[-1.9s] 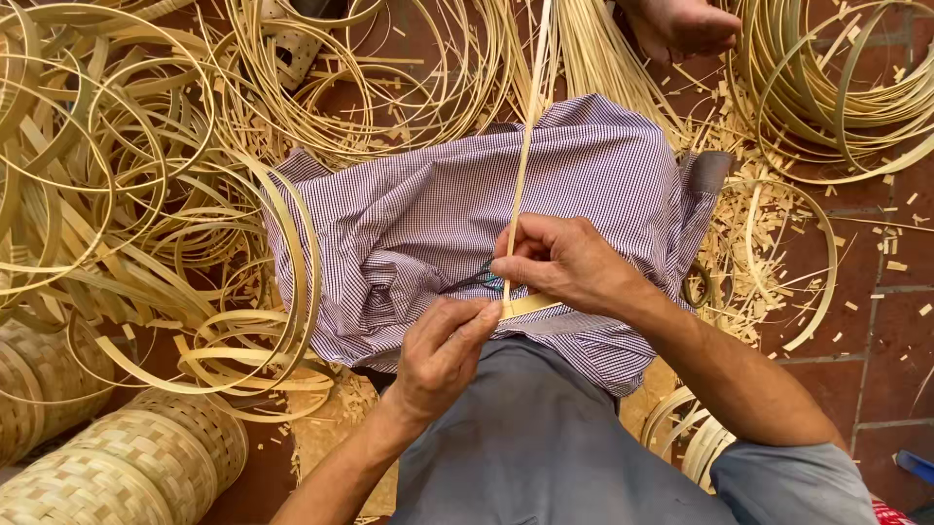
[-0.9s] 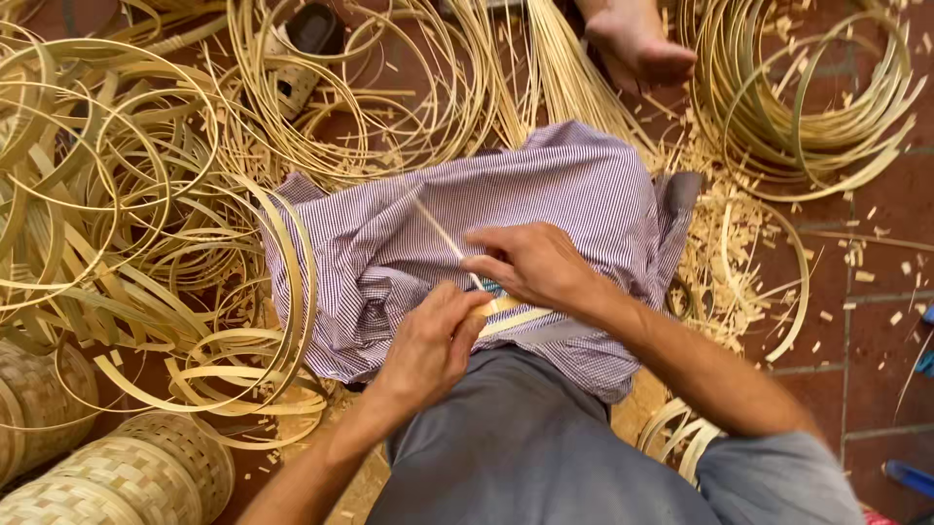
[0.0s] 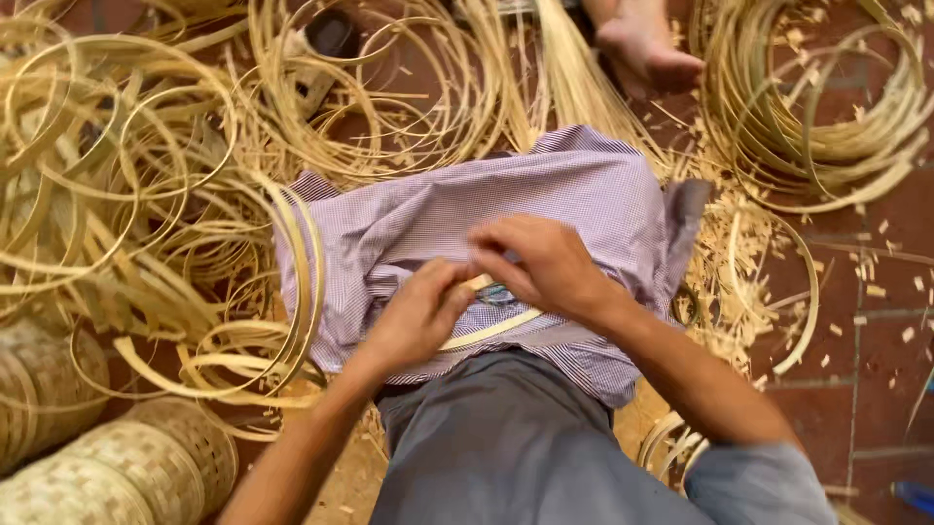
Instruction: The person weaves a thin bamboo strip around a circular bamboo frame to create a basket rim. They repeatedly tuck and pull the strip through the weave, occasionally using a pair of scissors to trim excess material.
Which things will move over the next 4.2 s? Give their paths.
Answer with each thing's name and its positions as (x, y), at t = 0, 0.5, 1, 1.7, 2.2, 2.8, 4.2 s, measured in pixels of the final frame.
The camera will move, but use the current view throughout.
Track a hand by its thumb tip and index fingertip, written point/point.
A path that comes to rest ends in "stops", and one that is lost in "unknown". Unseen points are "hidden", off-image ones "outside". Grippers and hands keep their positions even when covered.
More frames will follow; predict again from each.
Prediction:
bamboo hoop: (474, 311) (506, 309) (488, 310) (489, 311) (505, 312) (434, 344) (409, 394)
thin bamboo strip: (479, 274) (431, 216) (482, 300) (466, 252) (456, 222) (450, 191) hidden
left hand: (477, 296)/(478, 279) (485, 294)/(481, 277) (469, 301)/(466, 305) (444, 286)/(450, 286) (475, 296)/(475, 274) (456, 215)/(456, 181) (389, 277)/(393, 263)
right hand: (480, 267)/(477, 250) (470, 266)/(479, 271) (488, 309)/(479, 297) (467, 303)/(470, 287) (462, 249)/(465, 246) (461, 209)/(454, 210) (487, 293)/(481, 281)

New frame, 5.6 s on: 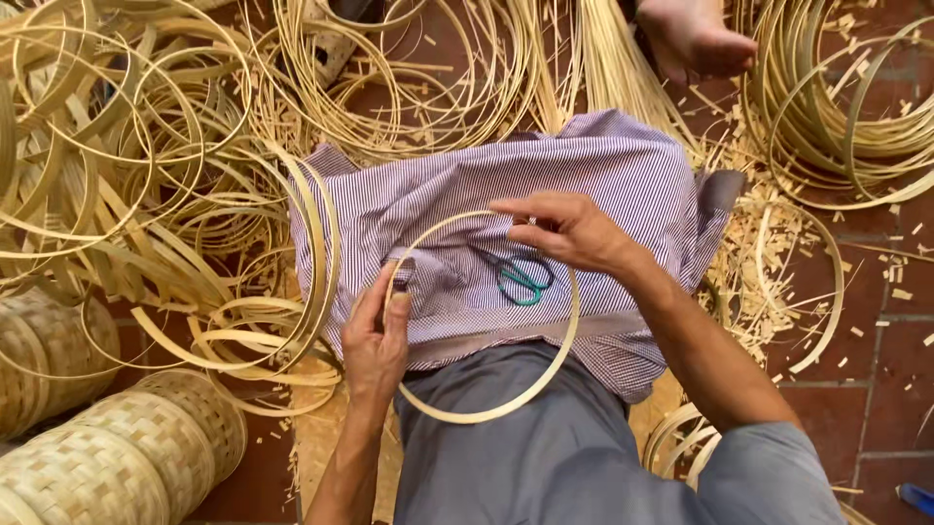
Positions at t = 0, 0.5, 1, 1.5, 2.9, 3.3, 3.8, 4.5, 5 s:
bamboo hoop: (482, 316) (332, 296) hidden hidden hidden hidden hidden hidden hidden
bamboo hoop: hidden hidden (318, 299) (412, 342) (456, 351) (456, 353) (402, 305) (520, 281) (521, 283)
left hand: (402, 293)/(388, 263) (230, 317)/(220, 310) (238, 406)/(270, 380) (248, 363)/(238, 334) (414, 340)/(424, 312) (394, 340)/(400, 314) (357, 312)/(353, 285) (495, 287)/(496, 260) (500, 290)/(505, 274)
right hand: (520, 221)/(498, 195) (453, 192)/(438, 181) (376, 237)/(358, 204) (510, 196)/(499, 181) (484, 323)/(464, 309) (525, 114)/(526, 113) (423, 116)/(429, 124) (558, 153)/(548, 136) (554, 139)/(548, 114)

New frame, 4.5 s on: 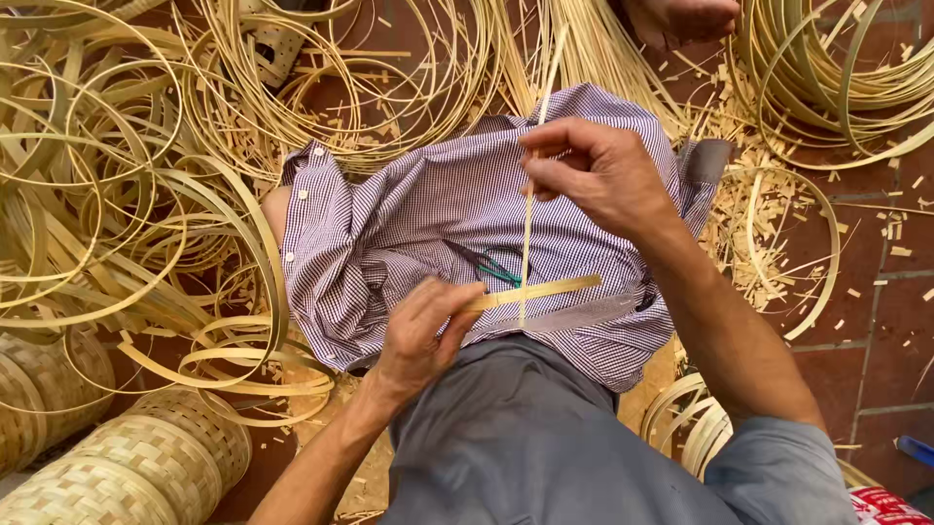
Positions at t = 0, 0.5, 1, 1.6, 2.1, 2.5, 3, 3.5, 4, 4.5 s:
bamboo hoop: (504, 303) (504, 307) (499, 304) (479, 297) (510, 290) (461, 317) (486, 300) (478, 311) (488, 302) (481, 294)
thin bamboo strip: (534, 168) (529, 150) (508, 347) (480, 288) (423, 189) (530, 397) (537, 346) (541, 331) (494, 276) (456, 208)
left hand: (478, 310)/(476, 285) (483, 315)/(486, 302) (477, 299)/(482, 285) (490, 282)/(491, 281) (493, 295)/(497, 268) (502, 288)/(504, 285) (515, 261)/(512, 262) (502, 273)/(502, 259) (496, 277)/(489, 268) (485, 292)/(477, 269)
right hand: (532, 163)/(521, 144) (527, 148)/(519, 120) (498, 321)/(497, 289) (498, 291)/(478, 283) (467, 252)/(468, 246) (499, 312)/(492, 298) (517, 299)/(506, 274) (475, 312)/(460, 274) (470, 253)/(453, 209) (471, 235)/(476, 230)

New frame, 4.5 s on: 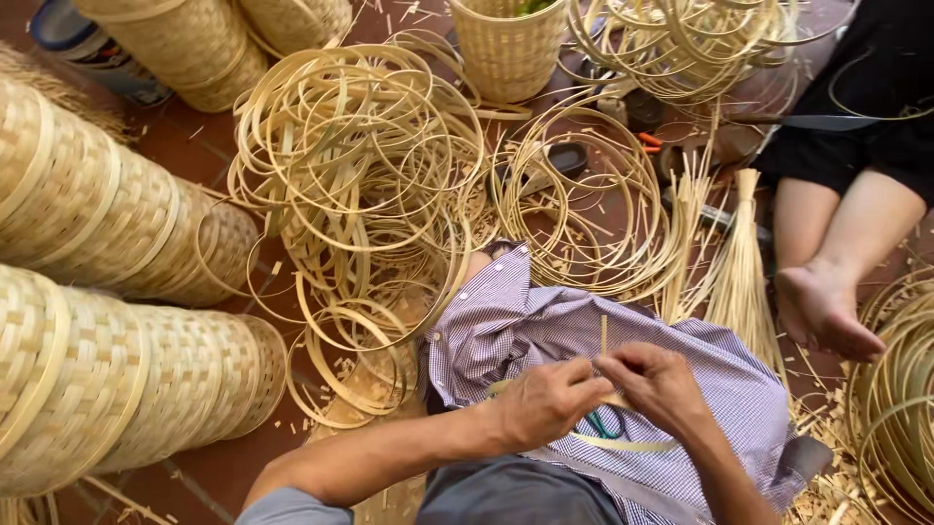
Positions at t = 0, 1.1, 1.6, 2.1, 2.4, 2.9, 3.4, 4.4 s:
bamboo hoop: (587, 411) (645, 501) (642, 510) (489, 411) (455, 400) (463, 421) (564, 400) hidden
thin bamboo strip: (604, 343) (628, 421) (607, 419) (589, 338) (573, 328) hidden hidden hidden
green-handled scissors: (600, 421) (600, 421) (588, 411) (579, 403) (610, 435) (577, 406) (600, 413) (600, 413)
left hand: (600, 407)/(606, 388) (609, 417)/(611, 410) (584, 402)/(578, 425) (546, 329)/(551, 324) (536, 331)/(540, 329) (545, 337)/(549, 333) (520, 342)/(522, 321) (332, 235)/(302, 228)
right hand: (603, 367)/(605, 368) (655, 448)/(671, 432) (626, 454)/(637, 446) (587, 417)/(595, 404) (601, 449)/(607, 391) (575, 426)/(585, 390) (629, 363)/(622, 337) (571, 329)/(561, 316)

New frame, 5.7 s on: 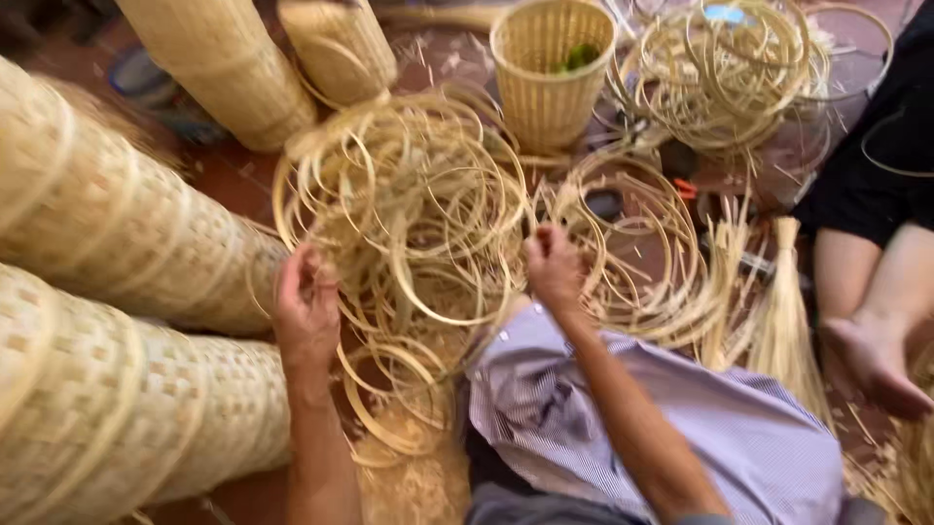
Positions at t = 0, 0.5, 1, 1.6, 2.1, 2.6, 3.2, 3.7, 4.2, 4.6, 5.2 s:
bamboo hoop: (416, 233) (562, 383) (588, 411) (561, 360) (542, 351) (374, 366) (380, 378) stops
bamboo hoop: hidden hidden hidden hidden hidden hidden (583, 366) (582, 429) (614, 452) (617, 454) (657, 467)
left hand: (338, 264)/(324, 244) (505, 316)/(509, 289) (531, 349)/(534, 300) (519, 294)/(512, 255) (494, 276)/(498, 259) (451, 351)/(442, 338) (454, 343)/(441, 308) (516, 388)/(528, 370) (591, 456)/(618, 430) (589, 453)/(618, 430) (610, 446)/(628, 436)
right hand: (530, 236)/(533, 232) (623, 318)/(621, 299) (628, 325)/(618, 314) (659, 328)/(650, 297) (623, 333)/(613, 295) (582, 359)/(576, 343) (720, 326)/(699, 316) (652, 433)/(652, 399) (618, 464)/(616, 419) (618, 467)/(608, 430) (662, 360)/(658, 345)

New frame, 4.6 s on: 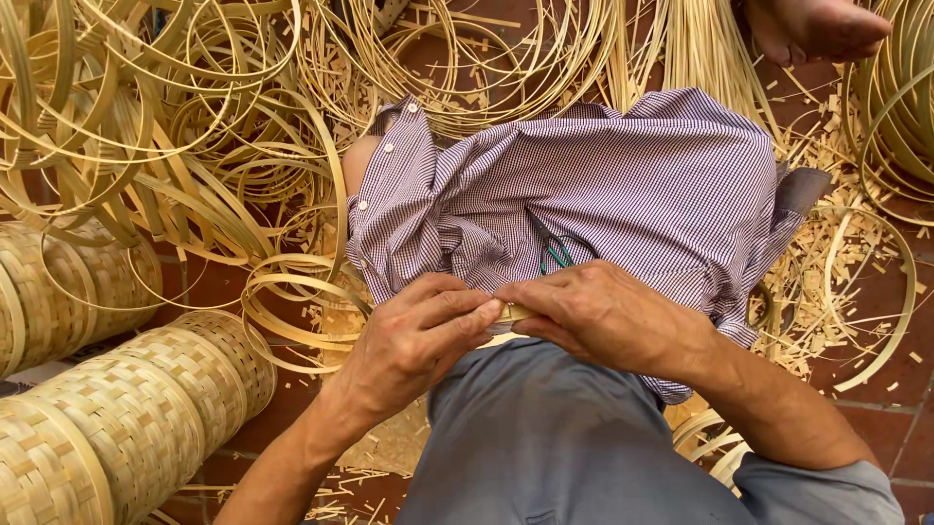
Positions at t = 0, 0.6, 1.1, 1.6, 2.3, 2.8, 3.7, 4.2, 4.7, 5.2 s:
bamboo hoop: (511, 321) (567, 301) (563, 281) (597, 297) (588, 296) (583, 286) (589, 276) (589, 274) (591, 275) (574, 284)
thin bamboo strip: hidden hidden hidden hidden hidden outside (618, 76) (634, 161) (658, 88) (529, 313)
pair of pale bamboo strips: hidden hidden hidden hidden hidden outside (855, 23) stops
left hand: (482, 333)/(497, 301) (512, 302)/(523, 287) (532, 276)/(544, 257) (580, 283)/(593, 268) (563, 286)/(575, 273) (558, 271)/(575, 255) (565, 274)/(579, 259) (566, 265)/(576, 250) (563, 268)/(585, 253) (559, 273)/(577, 257)
right hand: (518, 332)/(497, 295) (558, 150)/(551, 131) (631, 96)/(628, 107) (614, 113)/(615, 121) (630, 69)/(634, 78) (695, 20)/(677, 28) (632, 146)/(631, 166) (609, 227)/(611, 219) (594, 235)/(612, 191) (587, 252)/(587, 243)

